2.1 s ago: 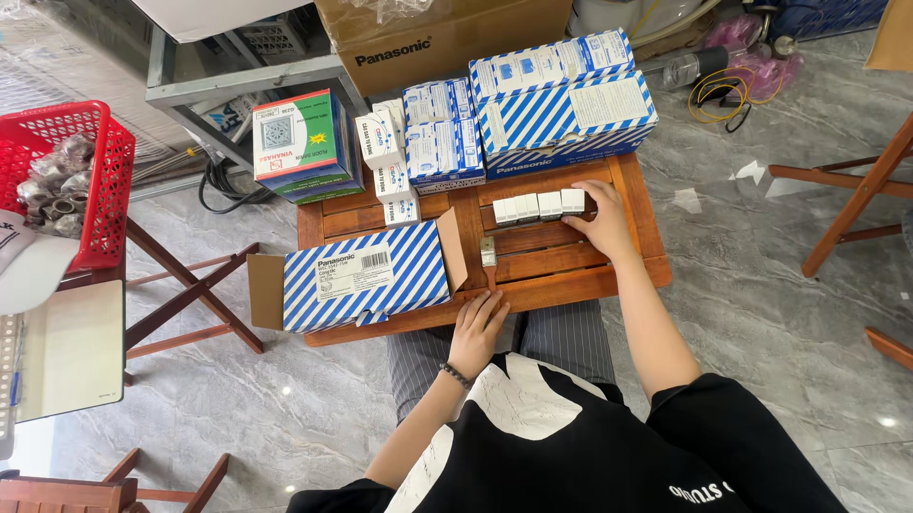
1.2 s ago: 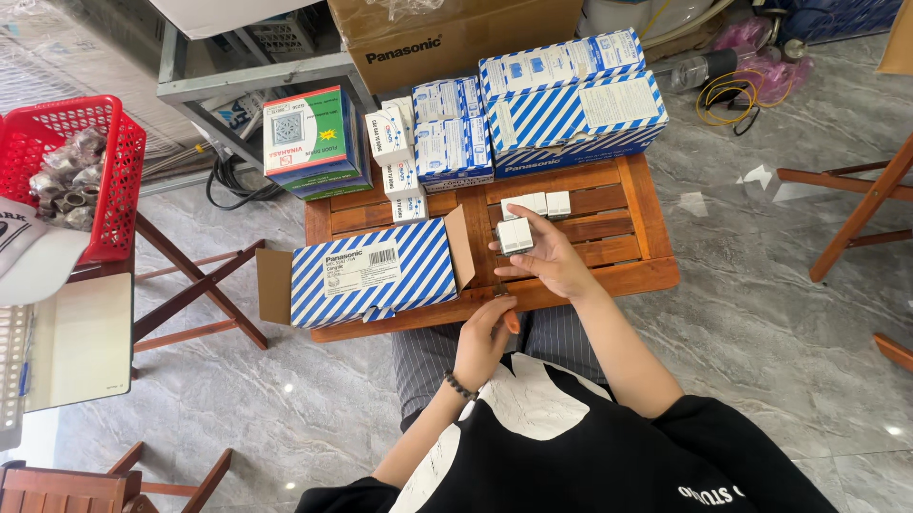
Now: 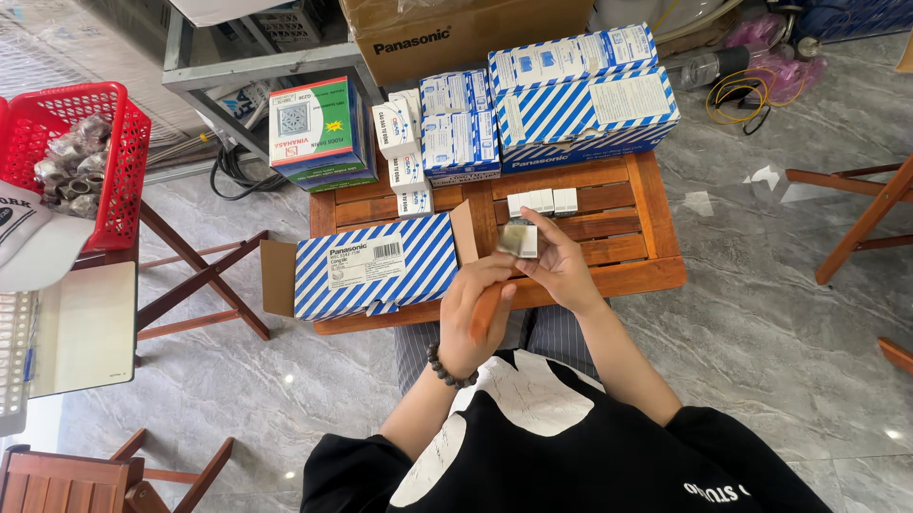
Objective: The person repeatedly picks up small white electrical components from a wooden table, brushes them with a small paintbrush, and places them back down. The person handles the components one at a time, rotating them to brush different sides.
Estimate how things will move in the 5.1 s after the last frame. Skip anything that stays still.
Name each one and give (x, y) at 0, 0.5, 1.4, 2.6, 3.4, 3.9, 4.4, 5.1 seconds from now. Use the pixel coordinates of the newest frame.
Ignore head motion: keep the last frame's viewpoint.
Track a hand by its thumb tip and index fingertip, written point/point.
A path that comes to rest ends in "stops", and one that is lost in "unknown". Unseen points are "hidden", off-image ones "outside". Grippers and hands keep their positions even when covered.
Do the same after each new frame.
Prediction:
white switch module with green back: (522, 241) (514, 244) (515, 248) (511, 263) stops
small paintbrush with orange handle: (492, 285) (494, 295) (475, 294) (468, 279) (448, 266) (432, 267) (447, 259) (443, 264)
left hand: (511, 281)/(508, 287) (517, 290)/(512, 284) (498, 287)/(500, 283) (481, 272)/(485, 269) (442, 254)/(455, 253) (427, 254)/(439, 252) (438, 248)/(450, 248) (429, 254)/(440, 252)
right hand: (514, 263)/(522, 209) (511, 266)/(517, 212) (511, 269)/(518, 215) (506, 278)/(506, 233) (504, 287)/(504, 243) stops

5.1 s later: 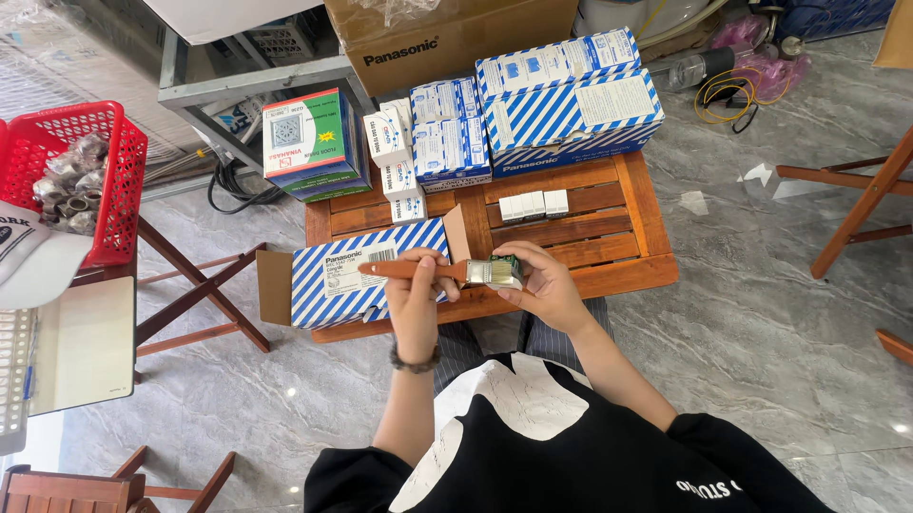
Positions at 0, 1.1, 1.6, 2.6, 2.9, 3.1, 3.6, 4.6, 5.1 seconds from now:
white switch module with green back: (506, 272) (526, 270) (525, 269) (525, 271) (523, 269) (522, 270) (524, 266) (518, 258) (511, 259)
small paintbrush with orange handle: (437, 269) (464, 303) (471, 318) (469, 322) (478, 326) (477, 304) (452, 304) (459, 309) (469, 304)
left hand: (422, 260)/(432, 258) (467, 294)/(479, 298) (467, 299)/(478, 306) (456, 292)/(484, 311) (471, 302)/(496, 321) (474, 301)/(501, 308) (438, 285)/(460, 305) (448, 284)/(464, 310) (457, 288)/(476, 306)
right hand: (496, 289)/(495, 251) (535, 259)/(502, 259) (534, 252)/(506, 245) (532, 252)/(501, 243) (532, 253)/(505, 248) (534, 255)/(508, 248) (515, 269)/(511, 254) (523, 258)/(512, 237) (526, 259)/(513, 231)

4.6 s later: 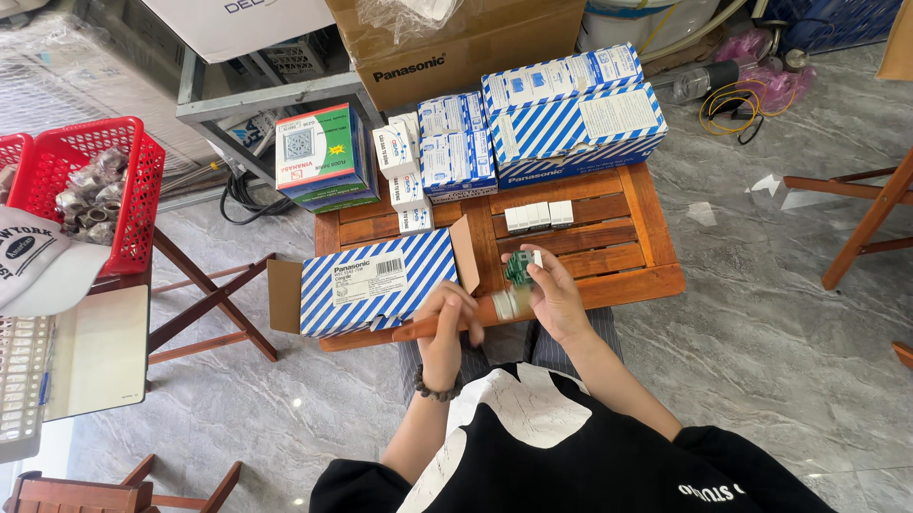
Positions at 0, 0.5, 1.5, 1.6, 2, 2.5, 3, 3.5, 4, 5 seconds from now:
white switch module with green back: (524, 266) (516, 268) (523, 267) (525, 267) (523, 272) (526, 276) (525, 266) (538, 275) stops
small paintbrush with orange handle: (465, 316) (475, 312) (476, 321) (470, 305) (463, 307) (453, 307) (481, 313) (460, 310) (485, 329) (487, 323)
left hand: (455, 292)/(470, 317) (463, 295)/(482, 313) (472, 302)/(485, 324) (468, 299)/(483, 315) (459, 292)/(476, 313) (450, 288)/(461, 311) (483, 300)/(488, 323) (464, 287)/(470, 315) (500, 307)/(502, 333) (495, 309)/(499, 329)
right hand: (528, 266)/(518, 246) (531, 268)/(518, 240) (541, 261)/(522, 237) (542, 262)/(522, 237) (540, 266)/(518, 239) (543, 268)/(520, 243) (543, 261)/(521, 241) (559, 253)/(533, 247) (558, 253)/(521, 261) (560, 252)/(525, 263)

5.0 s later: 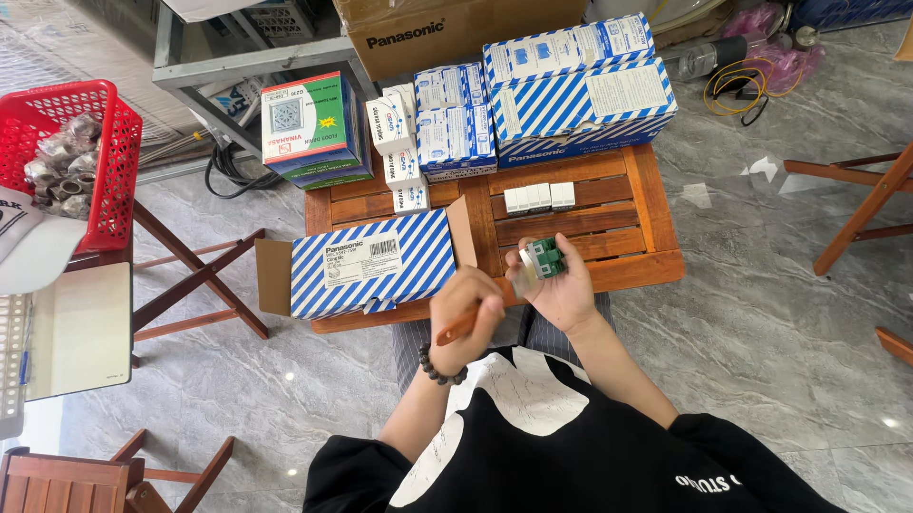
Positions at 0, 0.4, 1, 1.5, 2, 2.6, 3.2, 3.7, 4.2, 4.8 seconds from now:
white switch module with green back: (542, 258) (542, 257) (536, 261) (541, 271) (544, 271) (544, 263) (524, 258) (521, 262) (520, 267) (525, 261)
small paintbrush with orange handle: (485, 309) (488, 324) (450, 288) (468, 301) (473, 305) (473, 318) (450, 282) (436, 282) (454, 278) (439, 295)
left hand: (493, 295)/(497, 315) (499, 303)/(502, 326) (458, 266)/(469, 281) (489, 274)/(493, 296) (491, 283)/(496, 300) (490, 295)/(497, 315) (473, 267)/(477, 266) (462, 260)/(464, 268) (468, 262)/(472, 263) (460, 277)/(464, 279)
right hand: (560, 235)/(524, 246) (559, 236)/(523, 241) (546, 255)/(518, 241) (546, 276)/(528, 247) (549, 280)/(534, 247) (564, 259)/(542, 237) (524, 279)/(535, 235) (514, 284)/(530, 244) (511, 291)/(526, 246) (522, 280)/(536, 237)

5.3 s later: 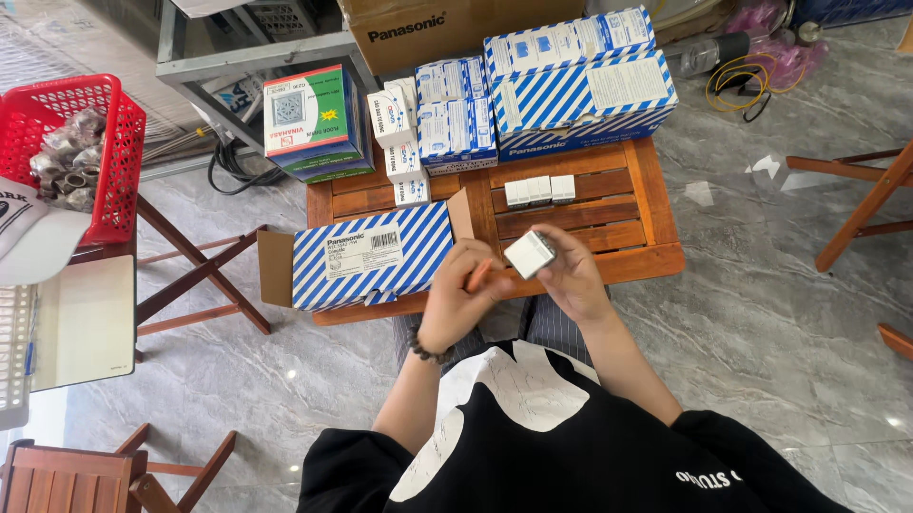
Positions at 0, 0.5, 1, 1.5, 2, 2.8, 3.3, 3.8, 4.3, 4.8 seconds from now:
white switch module with green back: (529, 254) (520, 263) (521, 259) (528, 267) (531, 271) (512, 268) (526, 265) (518, 259) (522, 271) (536, 246)
small paintbrush with orange handle: (478, 276) (486, 265) (488, 277) (504, 273) (505, 272) (484, 268) (497, 270) (487, 270) (496, 266) (454, 279)
left hand: (502, 276)/(495, 269) (528, 285)/(513, 237) (529, 286)/(518, 230) (536, 291)/(527, 238) (534, 288)/(527, 240) (506, 257)/(514, 241) (525, 273)/(521, 239) (508, 272)/(506, 238) (514, 264)/(521, 246) (465, 247)/(477, 243)
right hand: (534, 272)/(533, 229) (545, 265)/(510, 233) (527, 266)/(518, 226) (530, 254)/(515, 241) (532, 250)/(520, 246) (511, 277)/(506, 244) (527, 256)/(516, 243) (521, 266)/(511, 234) (524, 260)/(513, 252) (558, 246)/(531, 221)

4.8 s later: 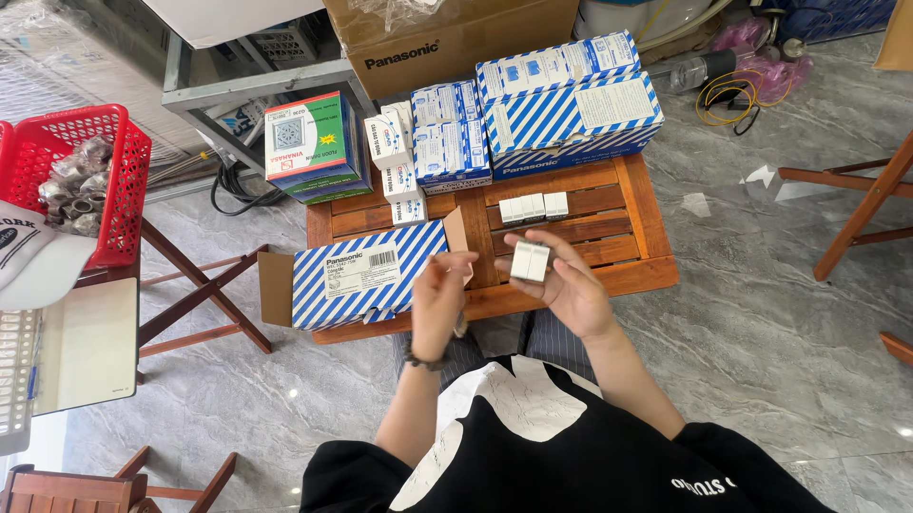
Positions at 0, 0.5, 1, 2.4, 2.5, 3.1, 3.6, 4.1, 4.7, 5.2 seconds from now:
white switch module with green back: (531, 261) (545, 259) (543, 263) (542, 273) (540, 272) (543, 275) (555, 271) (546, 260) (537, 271) (514, 270)
small paintbrush with orange handle: (451, 295) (450, 287) (509, 309) (490, 305) (499, 303) (480, 301) (458, 296) (504, 330) (495, 328) (475, 310)
left hand: (461, 263)/(473, 259) (447, 299)/(470, 271) (545, 322)/(543, 301) (508, 304)/(511, 302) (514, 308)/(514, 301) (505, 300)/(507, 301) (470, 285)/(474, 295) (529, 305)/(514, 315) (515, 304)/(501, 316) (500, 301)/(483, 311)
right hand: (552, 261)/(525, 237) (521, 285)/(536, 224) (524, 280)/(537, 222) (521, 287)/(524, 238) (520, 289)/(521, 239) (523, 291)/(526, 241) (537, 275)/(550, 255) (563, 238)/(542, 234) (551, 246)/(530, 244) (538, 249)/(509, 244)

